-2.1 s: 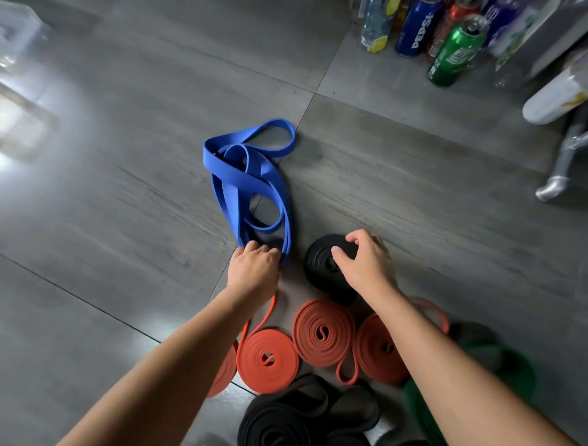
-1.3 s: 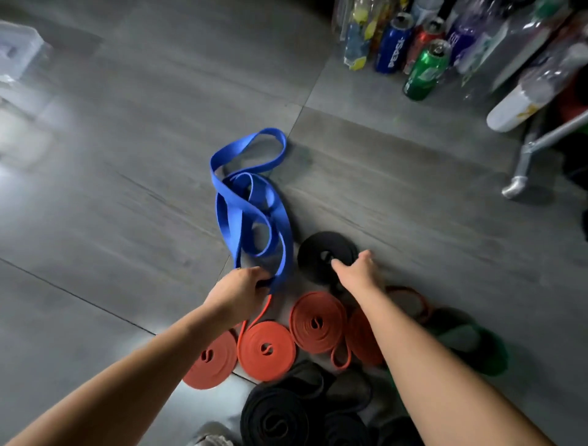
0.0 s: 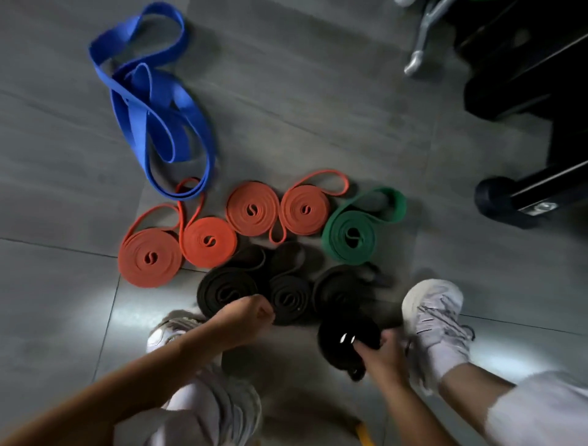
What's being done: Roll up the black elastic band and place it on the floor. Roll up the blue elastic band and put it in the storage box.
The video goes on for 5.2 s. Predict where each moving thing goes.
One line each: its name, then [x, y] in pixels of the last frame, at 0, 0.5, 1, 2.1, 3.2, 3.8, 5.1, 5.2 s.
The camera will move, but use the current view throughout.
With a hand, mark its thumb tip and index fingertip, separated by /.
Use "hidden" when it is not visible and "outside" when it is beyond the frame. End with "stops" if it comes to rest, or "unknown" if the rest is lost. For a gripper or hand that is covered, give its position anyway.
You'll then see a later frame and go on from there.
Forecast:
black rolled elastic band: [348, 340] [401, 280] [370, 309] hidden outside stops
blue elastic band: [152, 106] [152, 106] [152, 106] [148, 61] [515, 402] outside outside outside
left hand: [270, 313]/[272, 314] [271, 298]/[271, 300] [262, 288]/[263, 290] [146, 70]/[163, 77] unknown
right hand: [351, 345]/[368, 340] [413, 274]/[432, 264] [382, 303]/[400, 291] [284, 233]/[292, 232] unknown

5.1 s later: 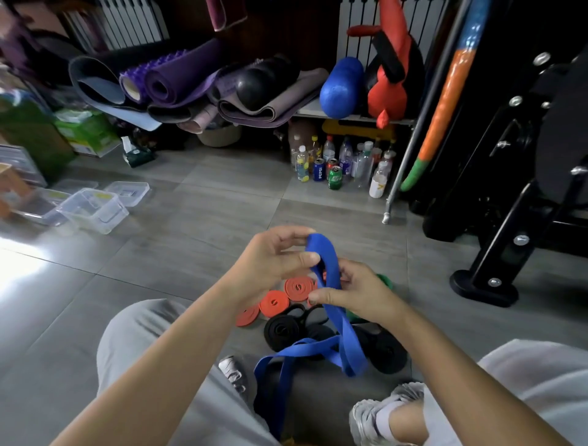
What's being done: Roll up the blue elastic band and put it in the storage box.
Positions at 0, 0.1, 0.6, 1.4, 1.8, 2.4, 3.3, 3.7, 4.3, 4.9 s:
blue elastic band: [331, 280] [324, 265] [314, 287] [320, 278] [305, 265] [317, 275] [304, 260] [305, 271] [303, 249] [288, 255]
left hand: [318, 260]/[318, 237] [306, 245]/[311, 226] [307, 311]/[291, 274] [309, 286]/[309, 262] [297, 273]/[304, 260] [311, 285]/[314, 262] [295, 269]/[301, 247] [300, 281]/[308, 248] [298, 259]/[300, 236] [280, 261]/[286, 236]
right hand: [304, 295]/[307, 274] [310, 287]/[311, 260] [307, 304]/[313, 290] [315, 303]/[314, 280] [304, 286]/[304, 258] [308, 294]/[305, 262] [308, 292]/[311, 258] [299, 286]/[302, 269] [304, 266]/[306, 236] [291, 286]/[291, 251]

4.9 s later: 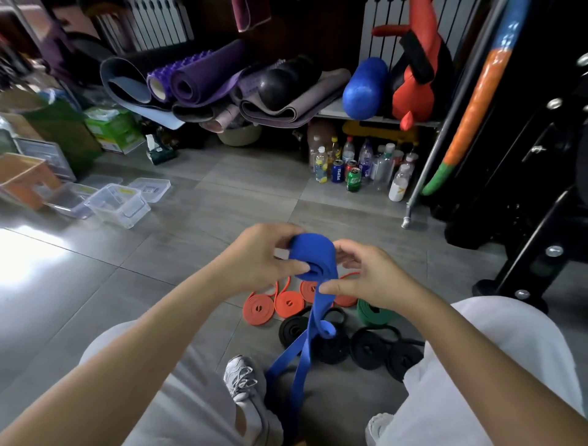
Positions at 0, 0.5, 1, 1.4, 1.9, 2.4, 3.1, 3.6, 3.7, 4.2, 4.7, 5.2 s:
blue elastic band: [312, 257] [307, 239] [321, 268] [310, 248] [310, 249] [297, 203] [291, 111] [305, 136] [302, 151] [307, 157] [317, 227] [311, 198]
left hand: [304, 263]/[311, 239] [290, 249]/[297, 226] [319, 285]/[329, 236] [308, 256]/[312, 227] [312, 260]/[311, 206] [301, 214]/[299, 184] [296, 117]/[290, 85] [307, 146]/[311, 114] [308, 163]/[311, 134] [305, 160]/[304, 139] [313, 233]/[312, 208] [309, 205]/[304, 174]
right hand: [315, 289]/[316, 254] [315, 262]/[321, 230] [317, 286]/[322, 273] [320, 278]/[320, 243] [311, 264]/[314, 254] [319, 274]/[318, 251] [325, 170]/[333, 158] [322, 164]/[325, 124] [314, 173]/[316, 139] [322, 190]/[320, 160] [310, 241]/[314, 222] [327, 236]/[324, 205]

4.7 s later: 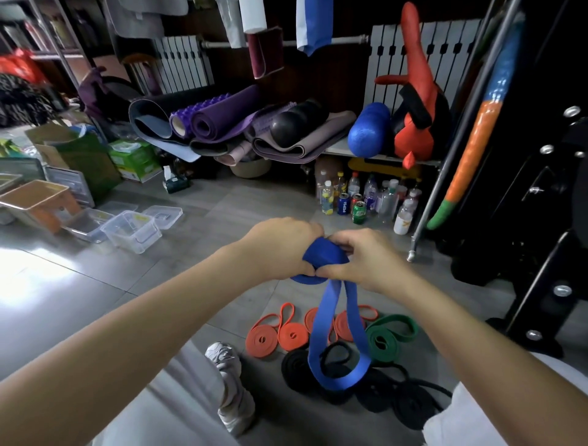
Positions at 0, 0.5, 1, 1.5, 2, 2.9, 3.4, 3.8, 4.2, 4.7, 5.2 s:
blue elastic band: [322, 260] [317, 235] [322, 276] [325, 247] [328, 278] [331, 268] [336, 288] [323, 254] [336, 285] [334, 278] [340, 304]
left hand: [318, 266]/[317, 243] [314, 241]/[310, 213] [314, 289]/[320, 250] [325, 256]/[322, 224] [327, 287]/[318, 228] [325, 279]/[316, 245] [322, 291]/[338, 249] [307, 265]/[294, 227] [326, 304]/[337, 237] [315, 278]/[328, 235] [333, 321]/[347, 259]
right hand: [315, 274]/[319, 256] [331, 270]/[328, 241] [320, 288]/[321, 275] [337, 281]/[336, 248] [333, 294]/[333, 276] [346, 286]/[346, 255] [340, 297]/[337, 265] [351, 280]/[345, 248] [343, 293]/[340, 273] [343, 290]/[342, 255] [337, 308]/[333, 284]

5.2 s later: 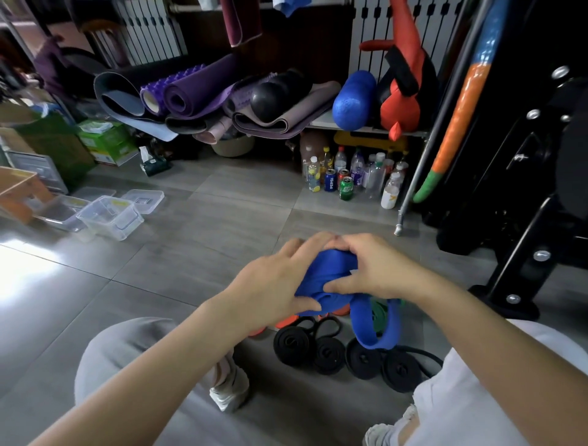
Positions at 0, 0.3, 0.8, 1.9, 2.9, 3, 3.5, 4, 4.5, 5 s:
blue elastic band: [326, 280] [311, 277] [283, 275] [291, 285] [309, 287] [308, 284] [311, 263] [304, 251] [305, 273] [296, 270]
left hand: [319, 298]/[331, 234] [297, 281]/[308, 228] [271, 275]/[282, 232] [282, 282]/[282, 224] [306, 281]/[305, 266] [298, 279]/[300, 262] [289, 253]/[297, 250] [283, 245]/[288, 243] [288, 263]/[288, 259] [301, 273]/[277, 247]
right hand: [323, 285]/[318, 260] [330, 285]/[340, 242] [365, 268]/[369, 254] [322, 275]/[323, 254] [324, 290]/[318, 264] [323, 296]/[319, 262] [336, 257]/[350, 248] [329, 261]/[338, 247] [308, 268]/[335, 263] [298, 268]/[325, 258]

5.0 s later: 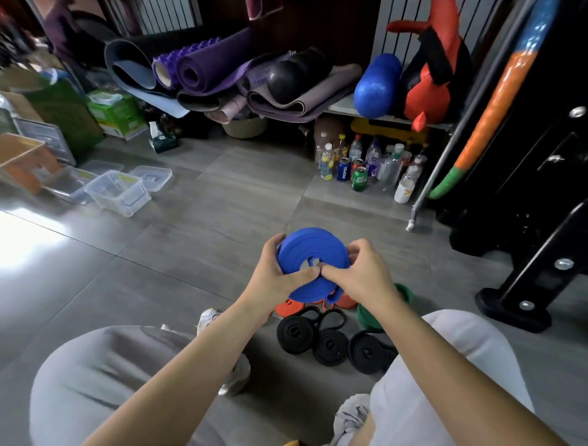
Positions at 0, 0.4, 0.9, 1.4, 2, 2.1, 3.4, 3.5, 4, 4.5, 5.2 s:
blue elastic band: [312, 264] [339, 261] [349, 268] [341, 266] [312, 237] [307, 232] outside outside outside outside [99, 180]
left hand: [318, 268]/[293, 238] [354, 311]/[314, 229] [355, 303]/[330, 230] [334, 272]/[330, 270] [301, 238]/[298, 236] [296, 234]/[293, 230] outside outside outside outside [95, 175]/[97, 175]
right hand: [315, 262]/[343, 253] [338, 265]/[352, 266] [352, 267]/[362, 267] [346, 269]/[355, 268] [319, 231]/[326, 228] [311, 228]/[318, 224] outside outside outside outside [103, 179]/[106, 186]

